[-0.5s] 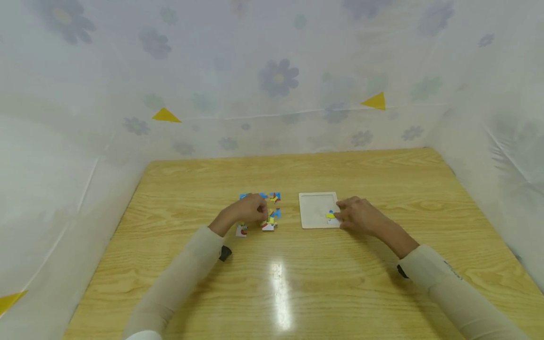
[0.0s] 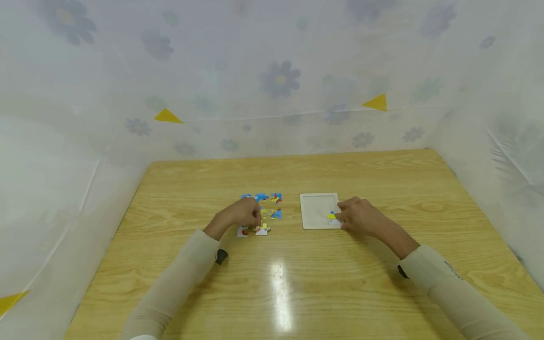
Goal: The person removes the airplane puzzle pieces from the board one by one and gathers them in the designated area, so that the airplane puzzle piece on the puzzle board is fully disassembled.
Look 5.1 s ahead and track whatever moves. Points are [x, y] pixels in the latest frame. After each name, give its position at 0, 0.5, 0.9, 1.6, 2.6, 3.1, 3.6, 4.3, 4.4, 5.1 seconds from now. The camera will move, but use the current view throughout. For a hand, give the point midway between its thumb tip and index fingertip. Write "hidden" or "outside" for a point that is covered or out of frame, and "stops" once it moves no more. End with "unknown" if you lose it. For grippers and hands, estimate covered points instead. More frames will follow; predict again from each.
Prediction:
white, yellow and blue puzzle piece: [332, 218] [332, 218] [332, 218] [332, 218] [332, 218] [334, 217] [334, 217] [334, 217] [334, 217] [318, 220]
left hand: [260, 224] [259, 226] [260, 225] [299, 214] [331, 216] [335, 218] [336, 219] [337, 209] [337, 209] [318, 211]

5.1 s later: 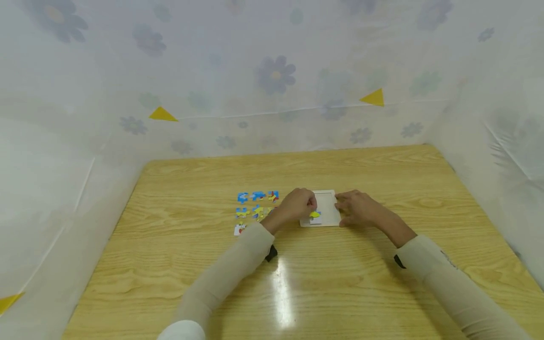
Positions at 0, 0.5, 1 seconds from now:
white, yellow and blue puzzle piece: [315, 217] [295, 220] [282, 223]
left hand: [315, 208] [298, 212] [284, 216]

